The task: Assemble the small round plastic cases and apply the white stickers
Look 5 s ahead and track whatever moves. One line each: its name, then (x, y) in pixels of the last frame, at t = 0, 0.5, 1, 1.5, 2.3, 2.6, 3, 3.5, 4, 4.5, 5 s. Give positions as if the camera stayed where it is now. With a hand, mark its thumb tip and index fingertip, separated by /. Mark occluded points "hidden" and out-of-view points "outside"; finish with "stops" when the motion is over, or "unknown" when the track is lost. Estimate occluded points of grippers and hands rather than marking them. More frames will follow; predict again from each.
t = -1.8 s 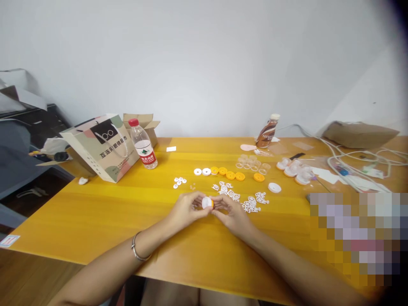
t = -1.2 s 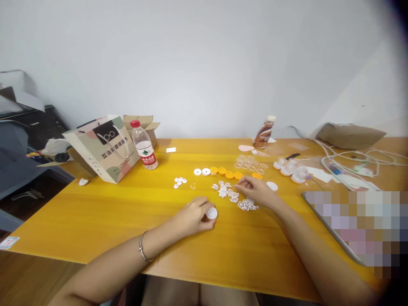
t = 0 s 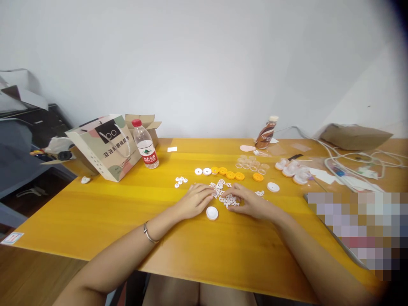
white cutout plastic piece: hidden hidden hidden (209, 192) (205, 190) (206, 189) (211, 194) (211, 191) (211, 192) (211, 194) (219, 189)
left hand: (212, 198)/(219, 192) (212, 199)/(214, 198) (210, 198)/(210, 198) (206, 192)/(207, 193) (206, 191)/(208, 187) (209, 192)/(208, 185) (211, 195)/(212, 192) (210, 193)/(210, 188) (210, 193)/(210, 189) (210, 192)/(210, 190) (209, 194)/(215, 191)
right hand: (229, 207)/(223, 198) (223, 202)/(222, 204) (224, 198)/(223, 199) (226, 191)/(230, 192) (223, 189)/(223, 187) (219, 190)/(217, 189) (217, 192)/(211, 192) (216, 193)/(211, 192) (216, 193)/(210, 194) (213, 195)/(210, 196) (220, 191)/(218, 184)

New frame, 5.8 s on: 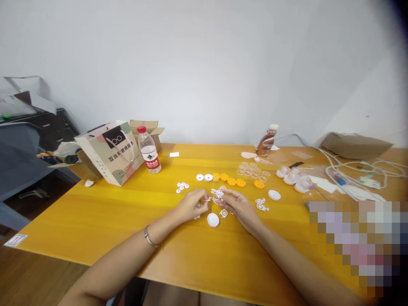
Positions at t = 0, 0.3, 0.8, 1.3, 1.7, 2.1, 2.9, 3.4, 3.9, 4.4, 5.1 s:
white cutout plastic piece: (219, 195) (218, 195) (214, 199) (213, 202) (214, 203) (213, 200) hidden hidden hidden hidden hidden
left hand: (208, 203)/(209, 203) (208, 197)/(210, 197) (211, 202)/(213, 199) (210, 201)/(216, 198) (210, 202)/(218, 199) (212, 201)/(215, 198) (200, 196)/(204, 196) (183, 191)/(184, 189) (184, 193)/(185, 193) (208, 212)/(211, 212) (215, 217)/(217, 222)
right hand: (222, 195)/(220, 190) (221, 196)/(218, 191) (217, 203)/(213, 195) (216, 205)/(211, 197) (216, 203)/(211, 198) (216, 203)/(212, 199) (215, 229)/(214, 212) (215, 230)/(214, 217) (215, 224)/(213, 219) stops

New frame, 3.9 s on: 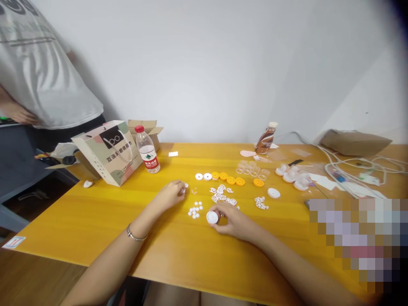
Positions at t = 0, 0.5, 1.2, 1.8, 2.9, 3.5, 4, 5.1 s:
round white case with orange base: (212, 218) (212, 216) (212, 217) (214, 208) (219, 214) (214, 210) (212, 214) (212, 213)
clear round plastic lid: hidden hidden hidden hidden (235, 169) (213, 201) (210, 206) (208, 207)
left hand: (183, 192)/(185, 193) (207, 211)/(210, 211) (214, 216)/(216, 221) (208, 203)/(213, 199) (234, 171)/(236, 168) (210, 200)/(214, 192) (207, 205)/(215, 199) (208, 209)/(215, 199)
right hand: (214, 223)/(212, 218) (214, 221)/(213, 218) (214, 222)/(213, 219) (212, 215)/(211, 206) (222, 222)/(213, 209) (214, 213)/(210, 210) (213, 214)/(211, 220) (213, 214)/(211, 219)

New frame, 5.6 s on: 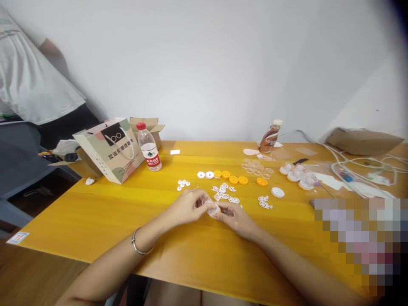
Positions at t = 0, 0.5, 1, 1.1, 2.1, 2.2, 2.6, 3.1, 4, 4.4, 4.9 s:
round white case with orange base: (214, 210) (216, 209) (215, 210) (215, 209) (216, 214) (217, 216) (229, 192) (296, 174) hidden hidden hidden
clear round plastic lid: (212, 207) (214, 206) (212, 208) (212, 207) (215, 211) (215, 213) (228, 189) (295, 172) hidden hidden hidden
left hand: (213, 205)/(211, 205) (213, 206)/(210, 205) (210, 211)/(220, 202) (210, 213)/(220, 196) (212, 213)/(214, 209) (213, 215)/(217, 210) (211, 209)/(216, 189) (211, 213)/(215, 210) (204, 202)/(206, 202) (179, 179)/(181, 179) (186, 190)/(185, 191)
right hand: (213, 213)/(209, 214) (213, 213)/(210, 214) (214, 215)/(206, 212) (214, 214)/(206, 211) (215, 219)/(213, 219) (215, 223)/(214, 222) (225, 198)/(223, 192) (284, 171)/(293, 170) (279, 176)/(280, 178) (277, 176)/(276, 175) (273, 173)/(271, 174)

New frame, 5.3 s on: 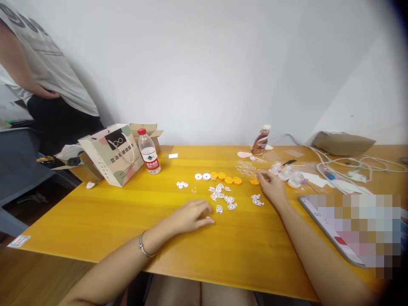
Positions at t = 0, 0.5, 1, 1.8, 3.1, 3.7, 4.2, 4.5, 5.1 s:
white disc with center hole: (198, 176) (199, 176) (209, 216) (208, 218) (210, 219) (210, 219) (211, 210) (211, 205) (212, 204)
small white round insert: (193, 199) (207, 219) hidden hidden hidden hidden hidden hidden hidden
left hand: (212, 220)/(211, 215) (202, 178)/(200, 176) (211, 228)/(213, 214) (195, 193)/(195, 193) (209, 219)/(207, 218) (211, 221)/(208, 218) (209, 212)/(209, 211) (208, 206)/(207, 205) (209, 204)/(209, 202)
right hand: (258, 174)/(256, 174) (253, 175)/(252, 176) (251, 175)/(250, 176) (232, 185)/(229, 186) (211, 224)/(212, 218) (210, 224)/(210, 218) (210, 216)/(206, 208) (211, 210)/(206, 199) (211, 208)/(205, 198)

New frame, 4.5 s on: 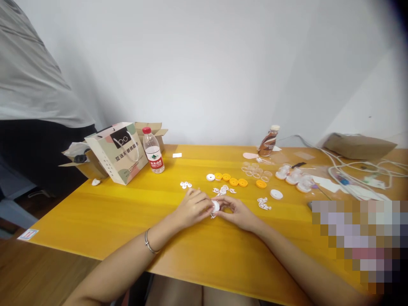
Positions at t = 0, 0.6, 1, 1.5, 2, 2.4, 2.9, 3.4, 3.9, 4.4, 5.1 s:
white disc with center hole: (215, 207) (216, 205) (223, 192) (227, 188) (226, 190) (224, 192) (222, 195) (219, 202) stops
tiny white cap: hidden hidden hidden hidden (194, 212) (195, 205) (196, 202) (216, 202) (216, 203) (219, 201) (220, 203)
left hand: (212, 208)/(212, 207) (214, 206)/(213, 204) (213, 211)/(212, 207) (208, 202)/(211, 202) (199, 211)/(198, 207) (194, 207)/(197, 206) (195, 202)/(199, 205) (214, 207)/(217, 206) (210, 207)/(218, 210) (190, 210)/(192, 204) (193, 198)/(195, 200)
right hand: (216, 213)/(211, 200) (215, 210)/(210, 199) (223, 197)/(221, 187) (226, 193)/(226, 183) (225, 195)/(225, 185) (225, 196)/(223, 187) (223, 199)/(220, 189) (219, 208)/(214, 198) (219, 210)/(214, 198) (221, 205)/(217, 194) (220, 206)/(216, 198)

